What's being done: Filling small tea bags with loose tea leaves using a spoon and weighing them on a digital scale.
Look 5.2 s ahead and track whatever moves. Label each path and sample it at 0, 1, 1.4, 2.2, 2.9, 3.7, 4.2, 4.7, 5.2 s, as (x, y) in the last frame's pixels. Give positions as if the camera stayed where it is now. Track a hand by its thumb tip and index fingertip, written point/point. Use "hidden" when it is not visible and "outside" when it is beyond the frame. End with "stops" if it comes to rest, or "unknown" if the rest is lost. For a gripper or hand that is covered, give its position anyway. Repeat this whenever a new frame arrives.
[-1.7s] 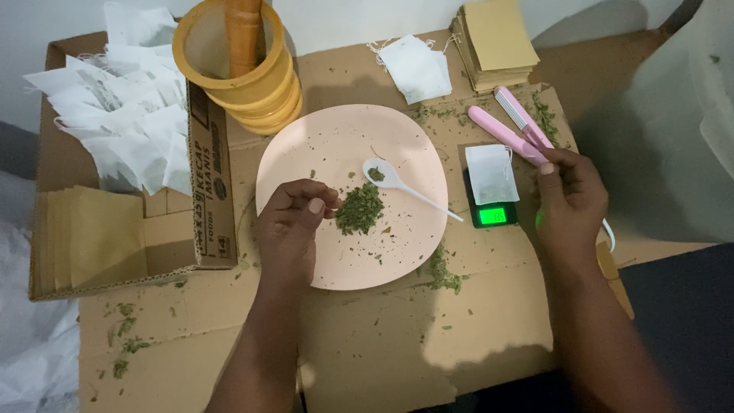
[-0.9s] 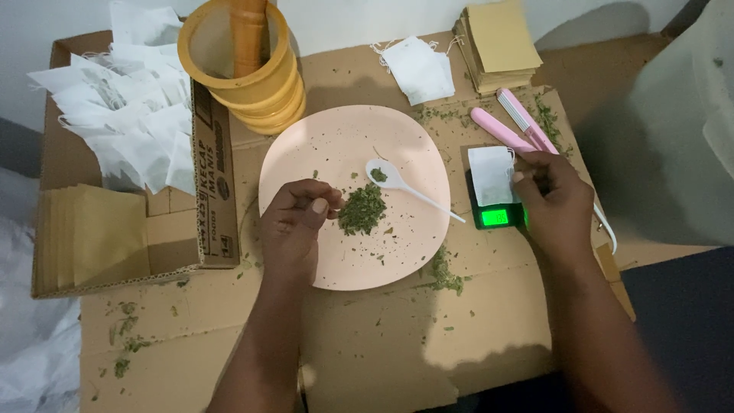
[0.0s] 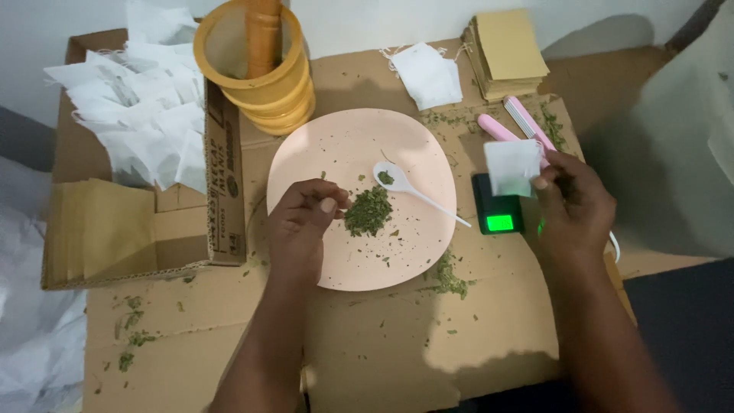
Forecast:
white tea bag: (513, 168) (324, 182) (315, 188) (338, 194) (346, 187) (362, 185) stops
white plastic spoon: (409, 188) (409, 188) (409, 188) (403, 166) (388, 178) hidden hidden (394, 177) (388, 184)
left hand: (332, 200)/(333, 190) (308, 187)/(308, 180) (294, 185)/(298, 183) (314, 197)/(318, 202) (330, 207)/(313, 168) (335, 205)/(327, 182) (336, 206)/(331, 183) (329, 202)/(324, 178) (330, 204)/(325, 179)
right hand: (540, 178)/(547, 155) (389, 188)/(393, 169) (422, 202)/(424, 193) (420, 168)/(419, 166) (412, 167)/(402, 183) (401, 187)/(403, 185) (398, 189)/(397, 181) (409, 179)/(406, 168) (411, 185)/(406, 173)

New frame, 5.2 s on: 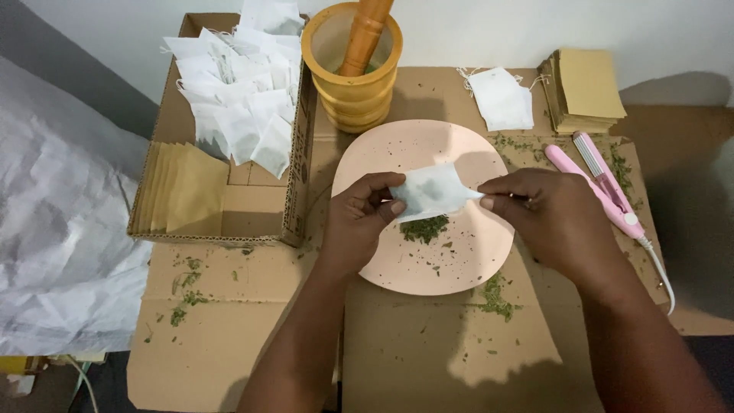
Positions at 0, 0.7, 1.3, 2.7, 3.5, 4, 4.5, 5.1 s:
white tea bag: (428, 192) (388, 162) (397, 180) (472, 195) (458, 228) (437, 210) (429, 204) (428, 205)
white plastic spoon: (474, 195) (494, 196) (445, 199) (499, 218) stops
left hand: (401, 205)/(399, 181) (386, 196)/(359, 151) (408, 202)/(402, 175) (434, 221)/(430, 196) (449, 241)/(444, 218) (426, 221)/(420, 204) (415, 213)/(414, 205) (412, 215)/(410, 205)
right hand: (488, 200)/(483, 188) (510, 202)/(512, 195) (437, 216)/(442, 194) (495, 210)/(496, 206) (482, 248)/(486, 241) (599, 230)/(588, 223) (587, 243)/(565, 227) (583, 244)/(562, 227)

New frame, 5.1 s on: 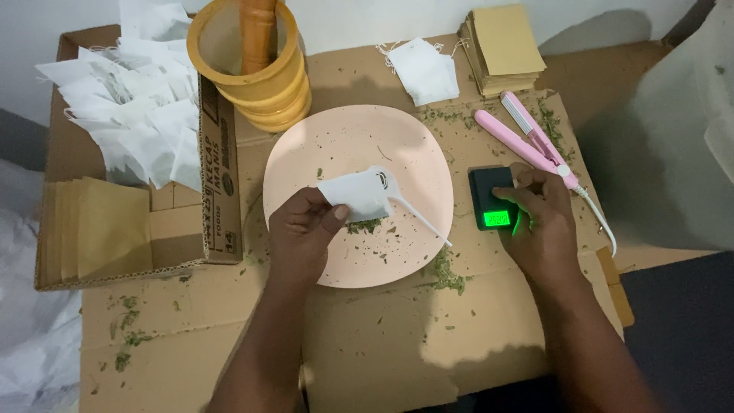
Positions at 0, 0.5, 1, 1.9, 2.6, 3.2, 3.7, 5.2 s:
white tea bag: (357, 195) (356, 196) (357, 195) (356, 195) (367, 201) (500, 165) (494, 172) (492, 176)
left hand: (342, 208)/(339, 198) (342, 208)/(340, 198) (342, 209)/(337, 203) (343, 210)/(334, 210) (353, 214)/(355, 201) stops
right hand: (516, 205)/(493, 192) (517, 204)/(493, 193) (553, 194)/(557, 164) (550, 194)/(560, 167) (394, 213)/(396, 208) (518, 187)/(516, 180) (518, 189)/(521, 179) (543, 186)/(541, 174)

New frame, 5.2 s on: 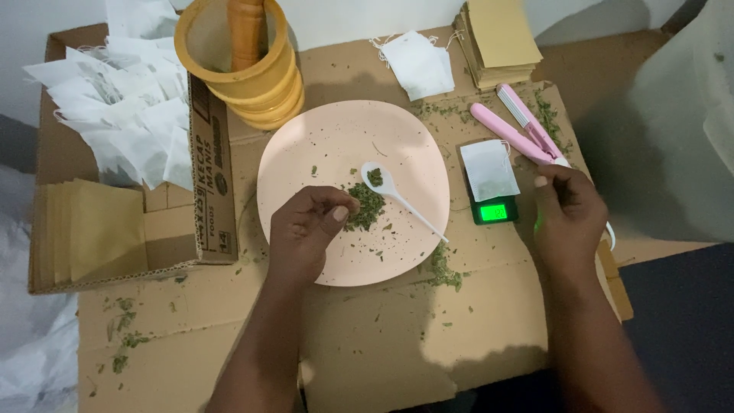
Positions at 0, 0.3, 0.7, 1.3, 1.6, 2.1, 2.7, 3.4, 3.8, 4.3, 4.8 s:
white tea bag: (489, 170) (489, 170) (489, 170) (487, 172) (490, 177) (435, 173) (334, 196) (330, 199) (334, 201) (342, 210) (342, 213)
white plastic spoon: (396, 196) (396, 196) (396, 196) (396, 196) (396, 196) (396, 196) (396, 196) (395, 193) (404, 180) (401, 174) (399, 175)
left hand: (343, 209)/(347, 203) (342, 209)/(347, 203) (343, 209)/(347, 202) (340, 208)/(344, 202) (337, 208)/(341, 200) (336, 205)/(335, 182) (323, 195)/(313, 186) (314, 192)/(317, 186) (319, 193)/(324, 188) (325, 203)/(337, 201) (330, 205)/(337, 205)
right hand: (540, 180)/(538, 168) (543, 180)/(538, 170) (541, 182)/(536, 172) (498, 148)/(483, 132) (491, 140)/(486, 133) (457, 139)/(445, 145) (377, 163)/(368, 158) (407, 199)/(406, 191) (423, 188)/(417, 175) (422, 166)/(408, 166) (419, 166)/(409, 169)

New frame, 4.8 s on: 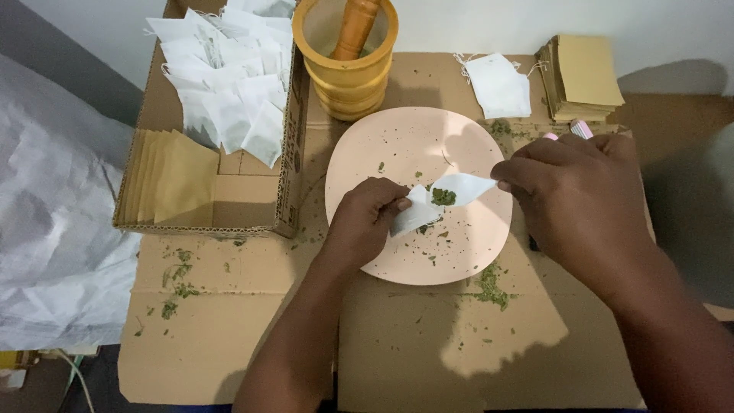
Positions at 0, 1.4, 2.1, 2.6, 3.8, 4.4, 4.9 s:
white tea bag: (414, 210) (401, 180) (414, 194) (425, 188) (412, 189) stops
left hand: (405, 200)/(409, 201) (382, 176)/(387, 166) (404, 193)/(394, 177) (439, 208)/(425, 185) (401, 192)/(398, 183) stops
right hand: (510, 179)/(498, 180) (493, 197)/(486, 185) (435, 205)/(437, 192) (438, 209)/(441, 204) (626, 234)/(577, 211) (593, 224)/(567, 213) (602, 224)/(567, 216)

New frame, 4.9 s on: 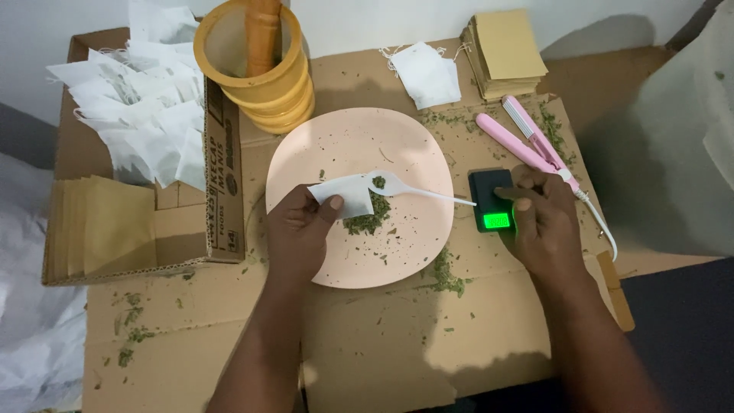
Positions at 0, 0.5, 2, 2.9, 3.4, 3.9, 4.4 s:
white tea bag: (345, 196) (344, 197) (346, 196) (352, 201) (372, 192) (511, 167) (502, 173)
right hand: (527, 199)/(500, 195) (529, 201)/(499, 193) (526, 214)/(518, 174) (394, 218)/(395, 191) (400, 207)/(408, 171) (529, 191)/(549, 153) (520, 196)/(537, 157)

